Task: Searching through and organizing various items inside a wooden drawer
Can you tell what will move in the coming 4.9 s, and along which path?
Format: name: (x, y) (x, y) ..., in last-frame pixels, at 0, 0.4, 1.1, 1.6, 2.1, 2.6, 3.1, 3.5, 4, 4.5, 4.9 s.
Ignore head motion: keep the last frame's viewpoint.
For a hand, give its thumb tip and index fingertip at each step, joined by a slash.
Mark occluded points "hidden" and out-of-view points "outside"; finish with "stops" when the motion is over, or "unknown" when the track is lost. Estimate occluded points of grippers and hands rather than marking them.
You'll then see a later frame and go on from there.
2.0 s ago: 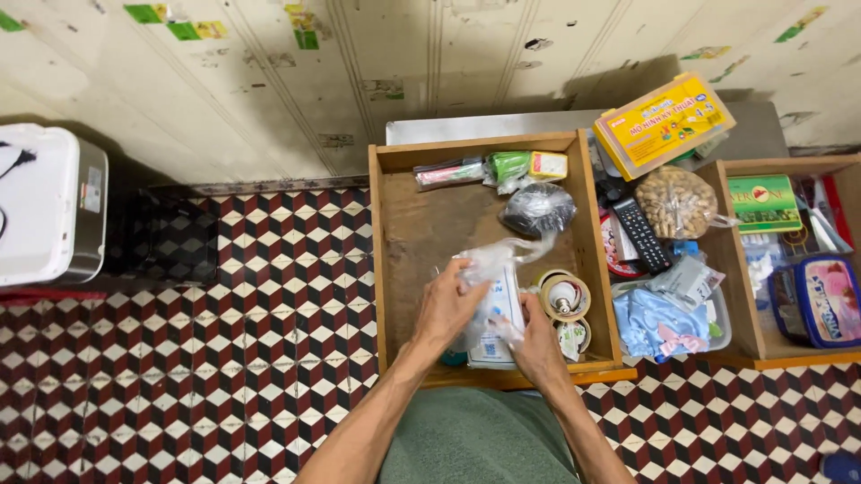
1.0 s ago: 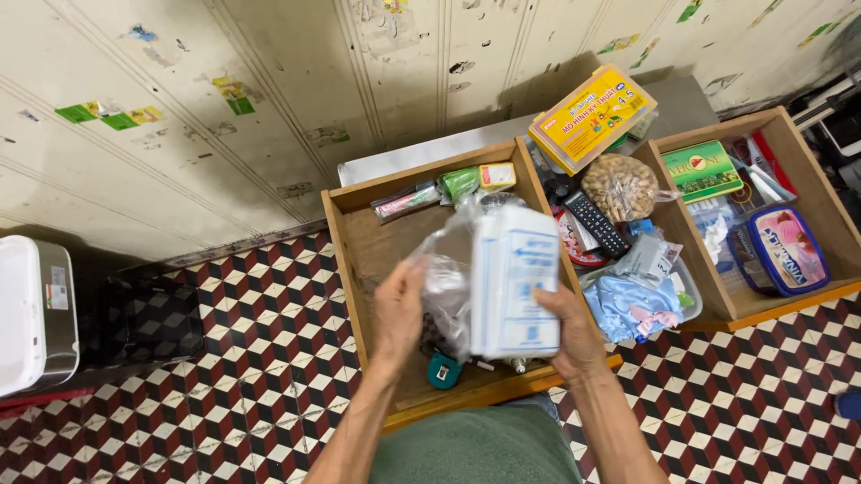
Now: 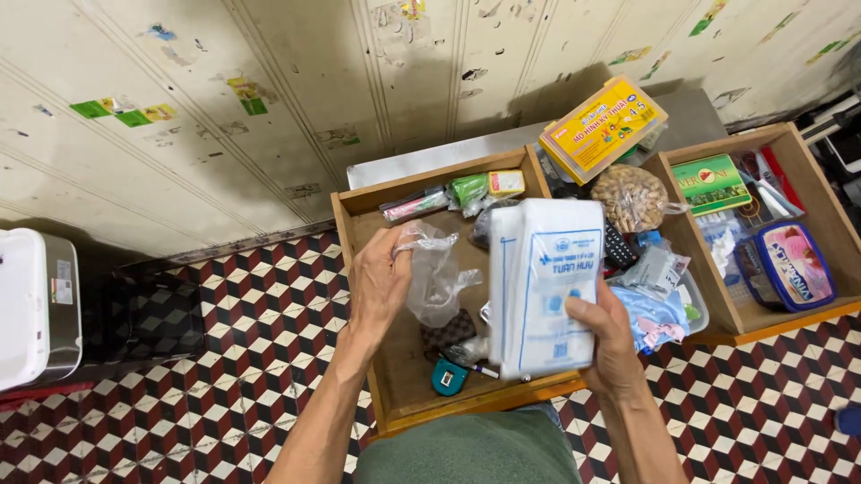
stack of white gauze packets with blue print: (545, 286) (484, 321) (439, 271) (494, 259) (487, 268) (502, 265) (491, 275) (494, 270) (447, 273) (475, 294) (513, 256)
clear plastic bag: (436, 276) (418, 269) (415, 231) (477, 234) (474, 252) (474, 249) (471, 254) (508, 257) (485, 224) (503, 224) (465, 253)
left hand: (405, 241)/(420, 235) (390, 238)/(411, 234) (450, 276)/(469, 240) (431, 312)/(443, 285) (445, 332)/(446, 354) (438, 340)/(438, 339) (462, 346)/(455, 346) (478, 368)/(465, 368) (540, 306)/(544, 294) (421, 270)/(418, 238) (437, 314)/(448, 299)
right hand: (564, 299)/(558, 275) (488, 338)/(497, 314) (452, 326)/(461, 328) (508, 267)/(515, 250) (502, 273)/(505, 261) (514, 268)/(512, 259) (509, 275)/(504, 269) (526, 281)/(523, 277) (490, 304)/(499, 275) (500, 302)/(508, 252) (533, 266)/(532, 248)

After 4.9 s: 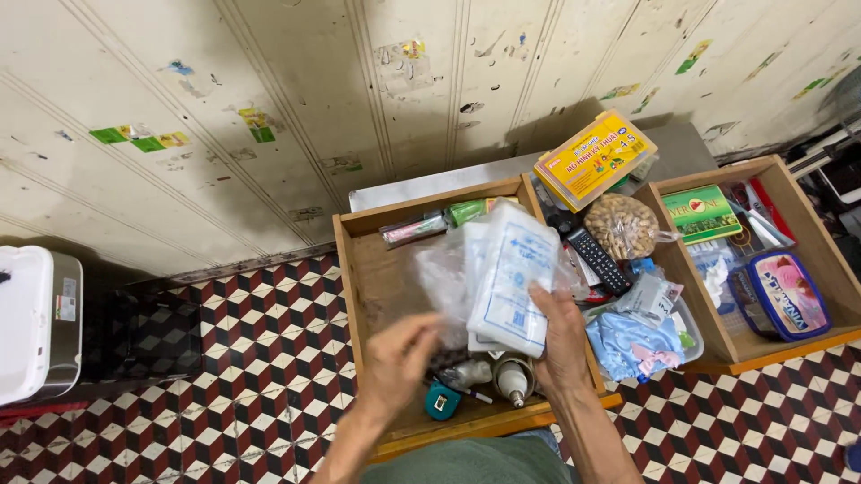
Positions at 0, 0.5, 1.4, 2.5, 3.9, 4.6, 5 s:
stack of white gauze packets with blue print: (511, 280) (509, 273) (467, 291) (389, 263) (555, 412) outside outside
clear plastic bag: (464, 276) (498, 285) (481, 306) (398, 281) (571, 415) outside outside
left hand: (436, 335)/(447, 320) (496, 376)/(484, 387) (497, 292)/(476, 276) (339, 261)/(384, 235) (466, 423)/(455, 373) (665, 472)/(671, 482) (598, 432)/(618, 416)
right hand: (531, 290)/(530, 273) (526, 276)/(532, 263) (481, 299)/(489, 255) (464, 338)/(441, 370) (576, 394)/(580, 406) (709, 454)/(672, 420) outside

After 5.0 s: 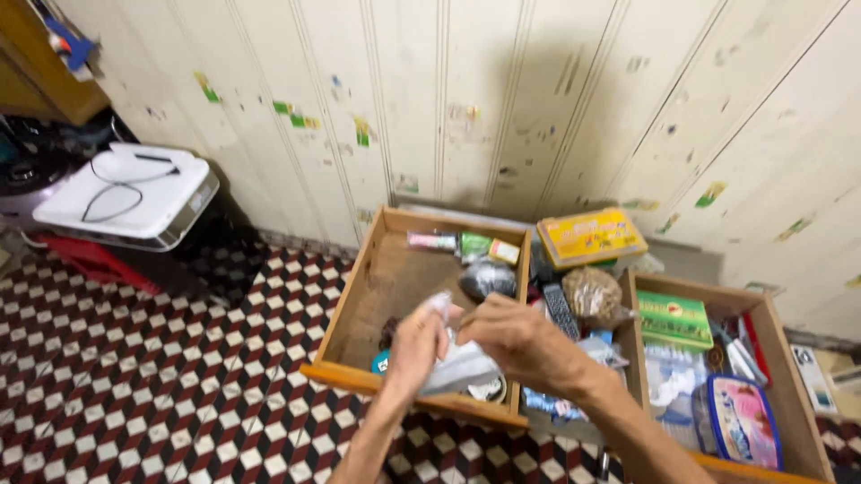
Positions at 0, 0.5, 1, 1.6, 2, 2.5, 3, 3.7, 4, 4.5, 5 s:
stack of white gauze packets with blue print: (457, 363) (474, 383) (385, 312) (373, 326) (393, 363) (390, 329) (423, 310) (434, 335) (446, 349) (465, 386) (463, 372)
clear plastic bag: (455, 354) (472, 374) (385, 302) (382, 310) (398, 357) (404, 326) (426, 304) (438, 332) (446, 343) (463, 378) (461, 366)
left hand: (439, 313)/(460, 319) (466, 331)/(468, 328) (386, 226)/(373, 288) (399, 249)/(424, 247) (434, 338)/(441, 345) (429, 302)/(418, 291) (415, 308)/(422, 301) (441, 327)/(437, 328) (446, 308)/(440, 313) (457, 346)/(458, 357) (446, 328)/(446, 339)
right hand: (469, 338)/(462, 352) (446, 297)/(447, 304) (390, 258)/(381, 240) (400, 295)/(403, 288) (421, 273)/(396, 281) (430, 271)/(415, 296) (436, 271)/(438, 302) (469, 311)/(463, 322) (458, 317)/(456, 318) (450, 327)/(441, 338) (465, 323)/(460, 316)

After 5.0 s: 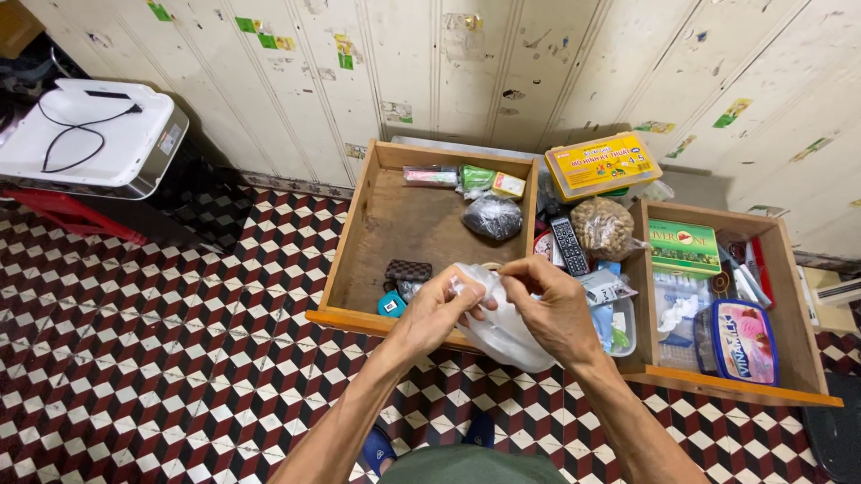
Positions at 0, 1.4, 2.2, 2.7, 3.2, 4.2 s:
stack of white gauze packets with blue print: (504, 329) (488, 358) (483, 348) (489, 305) (490, 309) (455, 334)
clear plastic bag: (502, 323) (488, 350) (482, 342) (489, 305) (490, 309) (455, 334)
left hand: (485, 285)/(484, 295) (482, 306)/(485, 314) (480, 305)/(483, 298) (496, 312)/(494, 309) (502, 326)/(500, 318) (473, 315)/(456, 309)
right hand: (503, 277)/(498, 271) (493, 299)/(483, 289) (485, 310)/(475, 300) (503, 306)/(499, 302) (509, 305)/(504, 300) (471, 302)/(465, 282)

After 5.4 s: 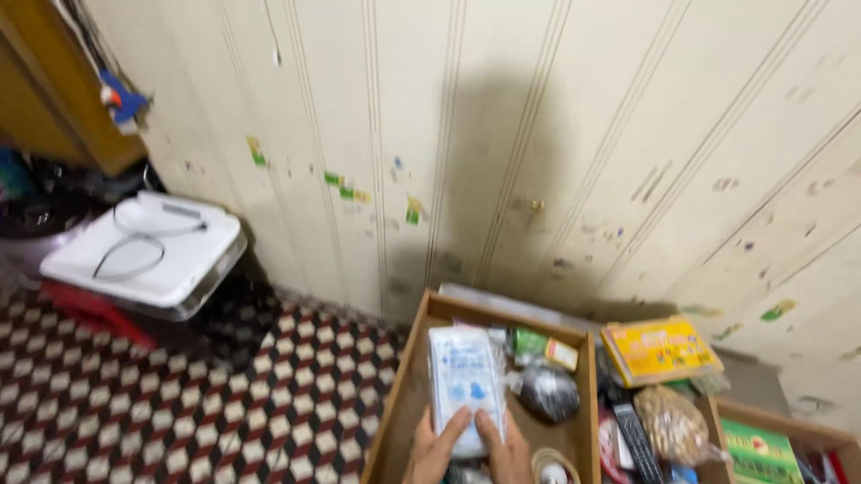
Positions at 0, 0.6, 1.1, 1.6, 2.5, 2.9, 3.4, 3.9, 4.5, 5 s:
stack of white gauze packets with blue print: (465, 387) (455, 317) (453, 304) (437, 345) (447, 396) (448, 400) (439, 360) (454, 365) (454, 334) (451, 349)
clear plastic bag: (465, 387) (455, 317) (455, 304) (437, 345) (447, 396) (448, 400) (439, 360) (454, 365) (454, 334) (451, 349)
brown checkered zip wallet: (462, 448) (462, 448) (462, 448) (462, 448) (462, 448) (462, 448) (462, 448) (462, 448) (462, 448) (486, 445)
left hand: (465, 408)/(455, 400) (443, 335)/(441, 335) unknown
right hand: (480, 412)/(477, 398) (466, 318)/(483, 307) (468, 317)/(481, 310) (469, 354)/(467, 351) (452, 413)/(463, 398) (454, 419)/(469, 401) (453, 387)/(463, 373) (485, 358)/(468, 341) (491, 360)/(479, 340) outside/(522, 468)

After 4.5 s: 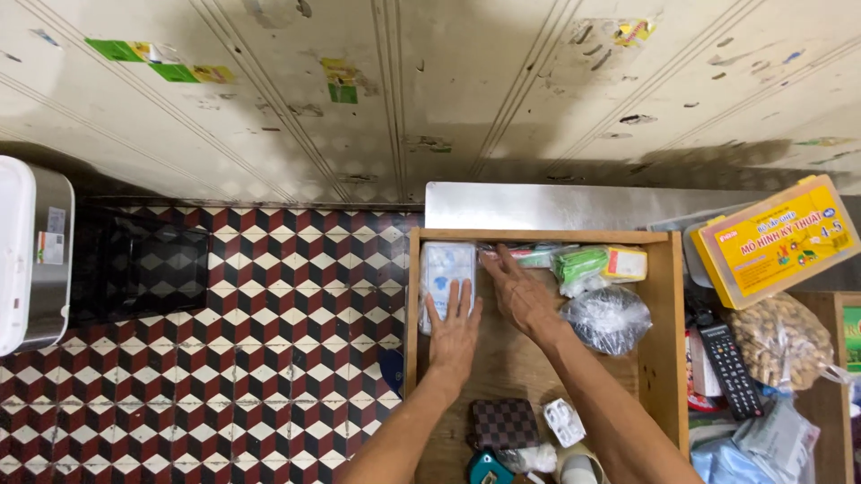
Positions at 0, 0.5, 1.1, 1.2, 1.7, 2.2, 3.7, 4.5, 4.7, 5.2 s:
stack of white gauze packets with blue print: (448, 285) (443, 311) stops
clear plastic bag: (448, 285) (443, 311) stops
brown checkered zip wallet: (503, 423) (515, 416) (474, 412) (461, 386) (444, 290) (487, 369) outside outside outside outside
left hand: (466, 329)/(482, 300) (500, 419)/(494, 378) (466, 393)/(453, 383) (454, 363)/(445, 355) (438, 288)/(436, 288) (456, 356)/(467, 350) outside/(465, 419) outside/(551, 479) outside/(514, 460) outside/(475, 471)
right hand: (503, 286)/(481, 258) (561, 437)/(554, 410) outside/(563, 470) outside/(560, 468) (510, 479)/(511, 448) (521, 456)/(522, 417) outside (572, 473)/outside (571, 471)/(556, 457) (575, 475)/(555, 438)

